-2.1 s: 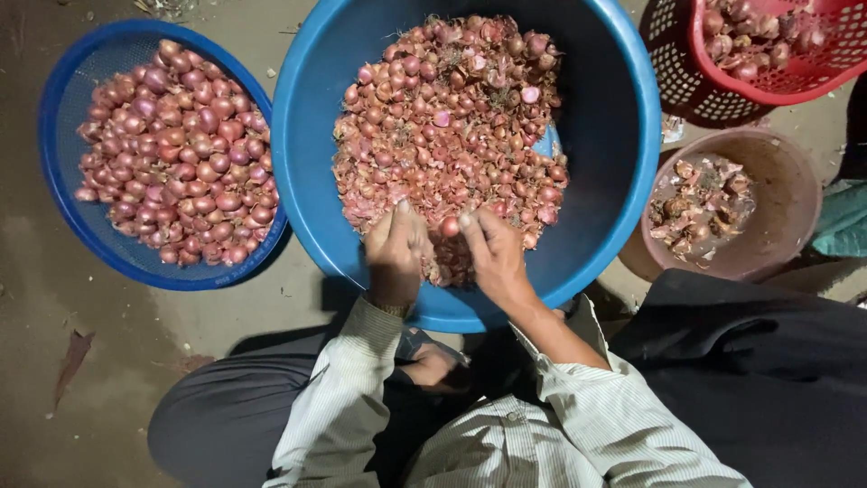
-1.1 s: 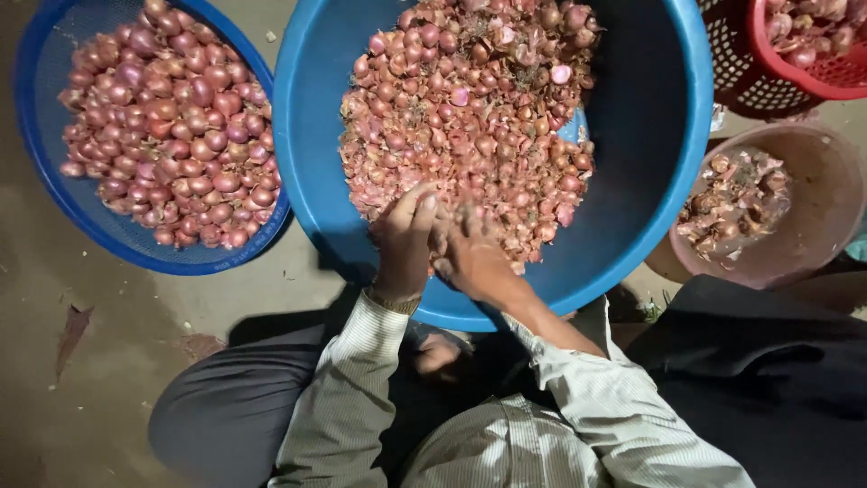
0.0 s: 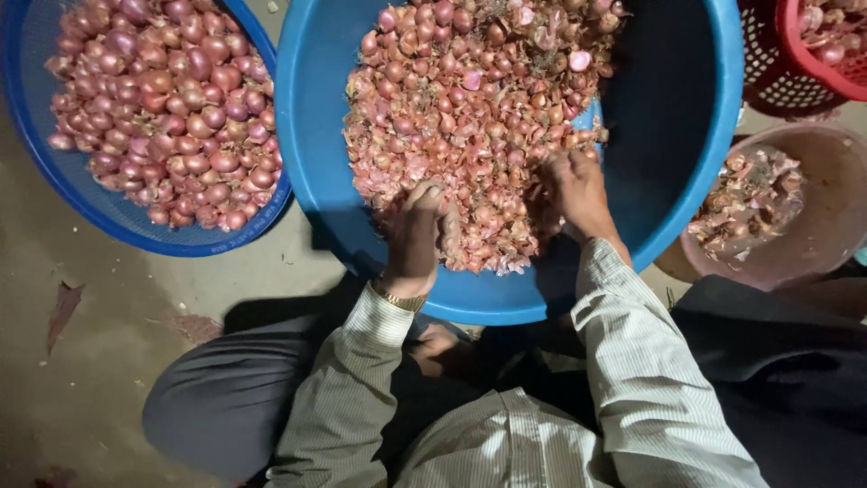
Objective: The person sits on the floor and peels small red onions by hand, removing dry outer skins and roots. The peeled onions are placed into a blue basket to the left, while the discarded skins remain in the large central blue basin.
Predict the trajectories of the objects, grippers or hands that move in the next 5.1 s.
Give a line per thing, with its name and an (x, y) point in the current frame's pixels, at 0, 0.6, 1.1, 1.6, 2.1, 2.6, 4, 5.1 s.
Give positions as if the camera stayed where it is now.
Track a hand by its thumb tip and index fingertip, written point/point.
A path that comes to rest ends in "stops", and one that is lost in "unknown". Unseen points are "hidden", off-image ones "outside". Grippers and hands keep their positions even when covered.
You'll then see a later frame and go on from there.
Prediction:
left hand: (439, 188)/(445, 220) (448, 189)/(456, 202) (463, 198)/(467, 202) (466, 196)/(467, 203) (464, 195)/(465, 193) (465, 196)/(467, 195) (461, 222)/(468, 198) (468, 210)/(490, 221)
right hand: (553, 159)/(552, 172) (540, 156)/(523, 147) (505, 151)/(514, 146) (475, 166)/(480, 118) (500, 131)/(505, 127) (504, 114)/(508, 114) (493, 219)/(496, 207) (468, 249)/(478, 237)

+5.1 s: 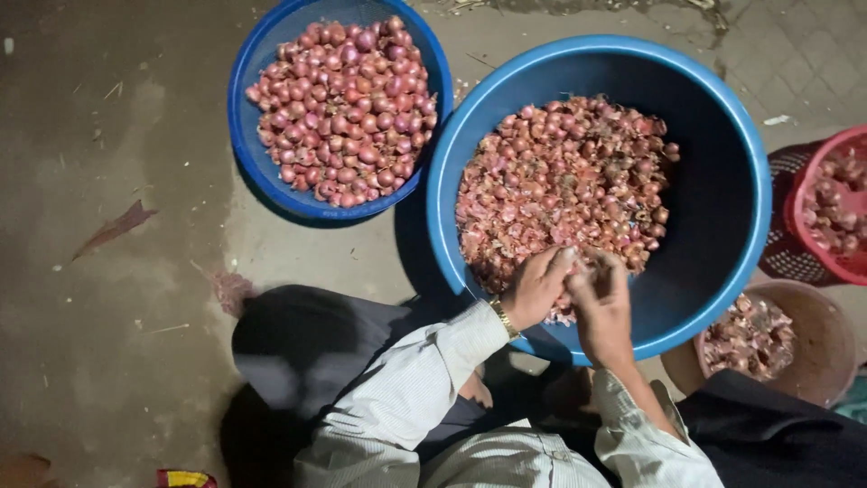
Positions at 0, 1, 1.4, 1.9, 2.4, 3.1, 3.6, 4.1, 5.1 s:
left hand: (569, 252)/(581, 267) (545, 233)/(535, 215) (580, 283)/(564, 278) (532, 242)/(531, 239) (380, 118)/(400, 124) (511, 231)/(510, 206) (502, 177)/(500, 168) (546, 226)/(565, 220) (388, 108)/(400, 106)
right hand: (575, 272)/(584, 266) (603, 268)/(582, 286) (590, 267)/(586, 251) (552, 266)/(540, 267) (513, 288)/(507, 290) (502, 306)/(501, 300) (515, 293)/(510, 286) (566, 260)/(567, 238) (495, 299)/(490, 291)

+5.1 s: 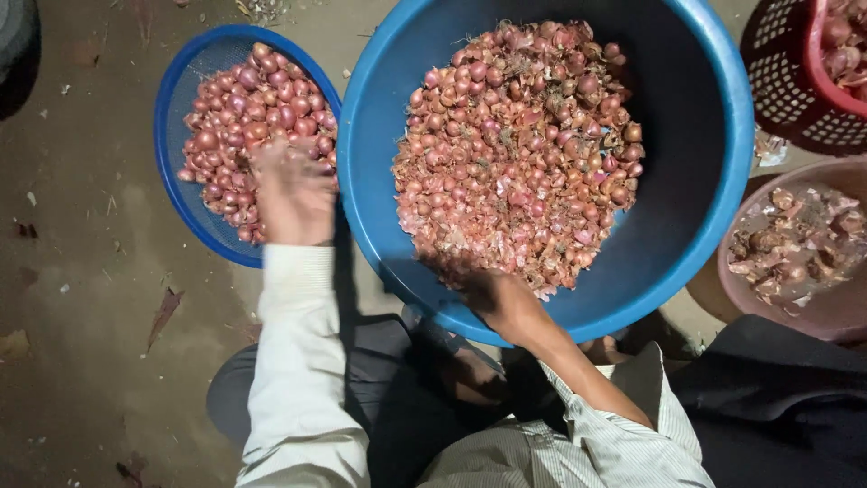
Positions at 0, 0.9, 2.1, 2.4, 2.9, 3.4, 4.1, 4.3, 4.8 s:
left hand: (262, 155)/(284, 141) (434, 121)/(429, 130) (518, 147)/(515, 139) (525, 134)/(527, 129) (559, 163)/(580, 150) (346, 114)/(361, 122) (603, 202)/(618, 176) (561, 214)/(587, 189) (561, 129)/(575, 87)
right hand: (462, 300)/(459, 290) (469, 288)/(469, 276) (467, 287)/(470, 273) (469, 287)/(473, 281) (469, 272)/(471, 262) (479, 288)/(482, 271) (496, 269)/(495, 272) (500, 257)/(493, 275) (488, 279)/(484, 282)

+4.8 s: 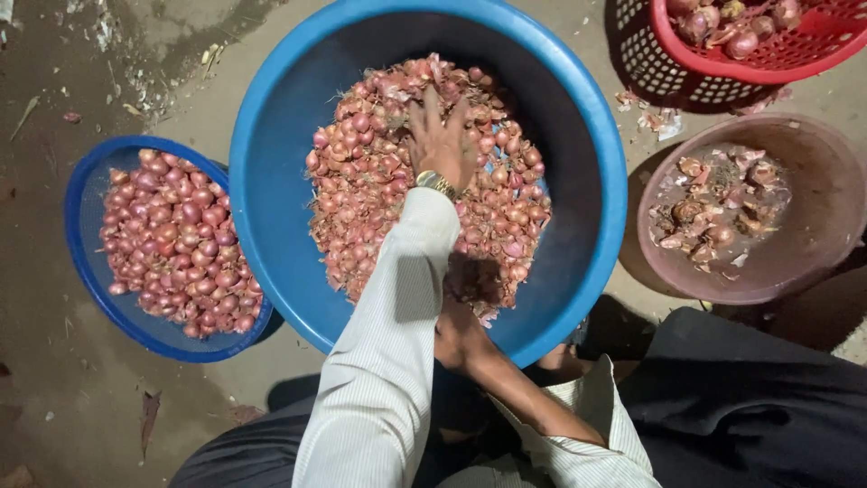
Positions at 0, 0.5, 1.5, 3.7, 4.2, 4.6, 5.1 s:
left hand: (466, 147)/(466, 103) (497, 228)/(499, 213) (461, 170)/(478, 163) (230, 290)/(237, 294) (457, 133)/(441, 94) (476, 223)/(484, 174) (464, 154)/(465, 161)
right hand: (428, 322)/(427, 324) (412, 325)/(416, 325) (410, 313)/(412, 305) (438, 281)/(438, 299) (423, 302)/(416, 302) (424, 306)/(420, 299) (422, 303)/(421, 309)

